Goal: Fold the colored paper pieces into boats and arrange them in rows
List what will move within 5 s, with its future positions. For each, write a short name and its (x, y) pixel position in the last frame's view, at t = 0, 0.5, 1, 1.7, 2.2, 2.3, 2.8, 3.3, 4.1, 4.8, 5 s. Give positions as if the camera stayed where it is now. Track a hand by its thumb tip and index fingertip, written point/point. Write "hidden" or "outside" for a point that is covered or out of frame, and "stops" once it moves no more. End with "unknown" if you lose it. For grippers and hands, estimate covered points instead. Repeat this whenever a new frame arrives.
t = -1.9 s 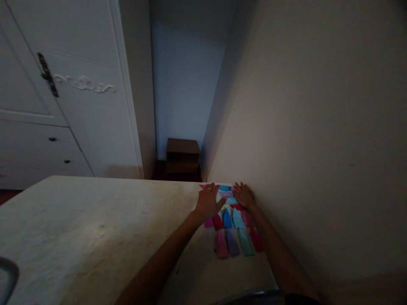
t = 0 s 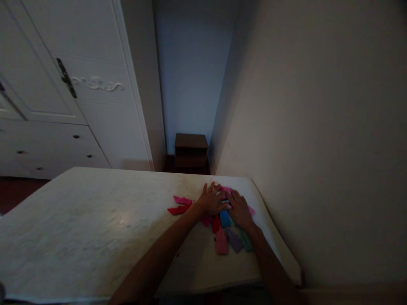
red paper boat: (178, 210) (160, 217) (116, 235) (74, 245) (58, 254) stops
magenta paper boat: (206, 220) (186, 232) (149, 241) (107, 247) (99, 249) stops
red paper boat: (216, 224) (199, 234) (162, 240) (122, 247) stops
pink paper boat: (221, 242) (211, 254) (172, 261) (140, 273) stops
lavender paper boat: (234, 241) (219, 247) (185, 247) (146, 246) (140, 250) stops
mint green paper boat: (245, 241) (230, 247) (195, 241) (163, 235) stops
blue paper boat: (225, 219) (207, 226) (169, 228) (128, 230) stops
hot pink paper boat: (182, 200) (178, 197) (154, 196) (117, 194) stops
bright pink paper boat: (215, 191) (207, 192) (169, 192) (130, 196) stops
yellow paper boat: (215, 205) (215, 205) (215, 205) (215, 205) (215, 205) (208, 206) (171, 212) (132, 217) hidden hidden hidden
left hand: (228, 207)/(225, 191) (207, 213)/(205, 199) (170, 214)/(170, 202) (118, 209)/(125, 204) (108, 209)/(115, 209) (108, 208)/(115, 210) (113, 208)/(116, 214) (114, 210)/(113, 218) (120, 213)/(123, 213) (127, 208)/(133, 204) (130, 203)/(136, 199)
right hand: (226, 204)/(226, 192) (206, 206)/(208, 195) (172, 206)/(173, 195) (138, 204)/(141, 198) (159, 194)/(160, 193) (160, 194)/(161, 192) (143, 208)/(134, 203) (142, 204)/(141, 204) (186, 220)/(186, 217) (188, 224)/(185, 222) (188, 224)/(185, 222)

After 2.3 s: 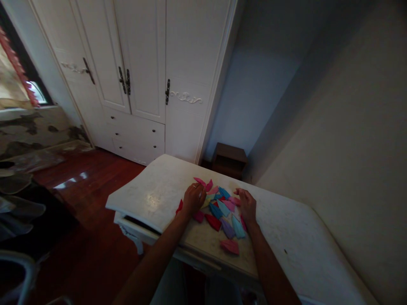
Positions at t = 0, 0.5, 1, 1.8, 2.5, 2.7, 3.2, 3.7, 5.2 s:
red paper boat: (213, 222) (213, 222) (213, 222) (213, 222) (213, 222) (213, 222) (217, 223) (223, 224) (206, 228)
yellow paper boat: (273, 216) (238, 209) (206, 203) hidden hidden hidden (192, 196) stops
teal paper boat: (224, 192) (224, 192) (224, 192) (224, 192) (224, 192) (224, 192) (224, 192) (224, 192) (211, 184)
left hand: (204, 189)/(206, 192) (204, 191)/(205, 195) (204, 192)/(203, 198) (208, 195)/(208, 197) (210, 193)/(212, 192) (217, 190)/(219, 189) (252, 220)/(258, 219) (219, 227)/(211, 205) (230, 247)/(232, 241)
right hand: (240, 191)/(235, 190) (217, 198)/(209, 192) (217, 195)/(215, 194) (257, 220)/(252, 218) (259, 224)/(252, 222) (259, 225)/(252, 222) (265, 221)/(259, 218) (243, 235)/(241, 217) (209, 187)/(208, 181)

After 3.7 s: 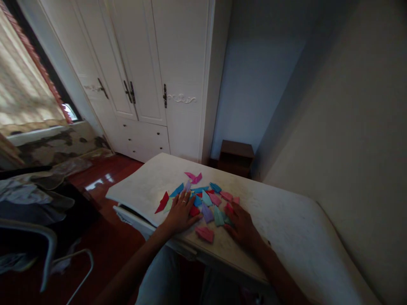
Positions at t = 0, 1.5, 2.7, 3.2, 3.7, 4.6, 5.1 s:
magenta paper boat: (181, 206) (181, 206) (154, 203) (149, 202) stops
red paper boat: (195, 211) (158, 197) stops
pink paper boat: (205, 234) hidden (190, 203) (190, 203) hidden hidden hidden
mint green paper boat: (219, 217) hidden hidden (214, 214) (212, 215) (207, 218) (207, 218)
magenta paper boat: (229, 210) hidden hidden (214, 197) (215, 202) (219, 213) (219, 213)
red paper boat: hidden hidden hidden hidden (204, 194) (230, 184) (224, 183)
teal paper boat: (215, 187) (201, 178) (210, 182) stops
left hand: (201, 217)/(196, 197) (206, 234)/(210, 229) (195, 208)/(191, 192) (190, 204)/(187, 192) (194, 211)/(194, 202) (189, 207)/(189, 197) (188, 207)/(188, 197)
right hand: (226, 225)/(225, 208) (200, 181)/(200, 176) (197, 201)/(197, 189) (216, 196)/(215, 185) (202, 198)/(202, 190) (231, 184)/(234, 179) (229, 184)/(227, 179)

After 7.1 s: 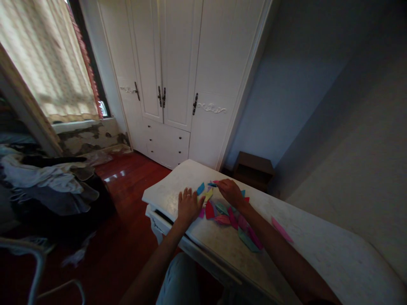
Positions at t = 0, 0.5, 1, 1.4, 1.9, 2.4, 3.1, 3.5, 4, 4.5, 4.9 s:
magenta paper boat: (202, 213) (202, 213) (202, 213) (202, 213) (203, 208) (201, 195) (193, 188) (188, 191) (193, 198) stops
red paper boat: (209, 210) (209, 210) (209, 210) (209, 210) (213, 201) (216, 195) (221, 188) stops
blue paper boat: (212, 185) (199, 188) stops
bright pink paper boat: (281, 230) (281, 230) (281, 230) (281, 230) (281, 230) (281, 230) (281, 230) (281, 230) (281, 230) (281, 230) (264, 211)
right hand: (218, 188)/(214, 185) (219, 189)/(212, 185) (223, 191)/(216, 185) (234, 195)/(229, 188) (206, 212)/(201, 204) (216, 196)/(213, 187) (226, 190)/(226, 185) (241, 201)/(239, 195) (237, 230)/(234, 220) (240, 225)/(237, 220) (269, 213)/(266, 209)

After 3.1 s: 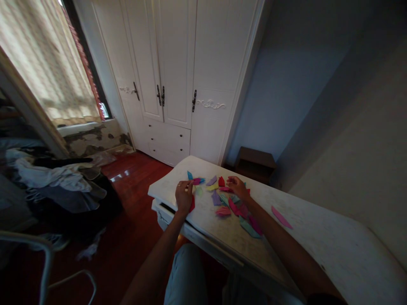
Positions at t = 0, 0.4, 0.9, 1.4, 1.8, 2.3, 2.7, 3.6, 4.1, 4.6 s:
magenta paper boat: (195, 181) (190, 184) (195, 190) stops
pink paper boat: (223, 213) (223, 213) (223, 213) (223, 213) (223, 213) (223, 213) (221, 210) (219, 203) stops
bright pink paper boat: (281, 217) (281, 217) (281, 217) (281, 217) (261, 200) (266, 206) stops
pink paper boat: hidden hidden hidden hidden (264, 219) (264, 219) (264, 219) (256, 219) (253, 217) (253, 212)
left hand: (192, 182)/(194, 182) (191, 182)/(191, 181) (189, 186)/(186, 194) (204, 192)/(197, 204) (219, 202)/(215, 193) (210, 192)/(209, 182) (226, 211)/(226, 201) (214, 207)/(216, 201) (212, 208)/(214, 205) (214, 209)/(215, 205)
right hand: (228, 182)/(227, 178) (242, 192)/(240, 187) (238, 218)/(235, 210) (241, 214)/(238, 210) (269, 201)/(266, 199) (272, 204)/(268, 201) (280, 206)/(278, 201) (262, 216)/(258, 207) (256, 223)/(250, 217) (256, 222)/(250, 215)

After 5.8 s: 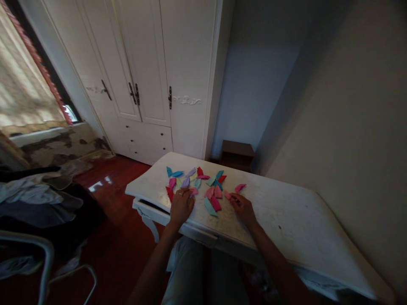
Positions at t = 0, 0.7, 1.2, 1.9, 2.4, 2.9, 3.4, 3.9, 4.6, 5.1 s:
hot pink paper boat: (203, 177) (203, 177) (203, 177) (203, 177) (202, 179) (210, 173) stops
left hand: (192, 198)/(194, 192) (190, 197)/(192, 191) (192, 199)/(196, 195) (191, 197)/(192, 192) (190, 198)/(192, 193) (190, 197)/(192, 193) (191, 197)/(192, 193) (196, 199)/(198, 194) (213, 208)/(212, 189) (211, 203)/(210, 190)
right hand: (231, 199)/(228, 195) (232, 197)/(229, 194) (238, 198)/(236, 193) (219, 189)/(214, 187) (202, 180)/(201, 178) (208, 166)/(210, 165) (228, 179)/(226, 178) (258, 200)/(254, 201) (250, 211)/(245, 210) (250, 213)/(244, 210)

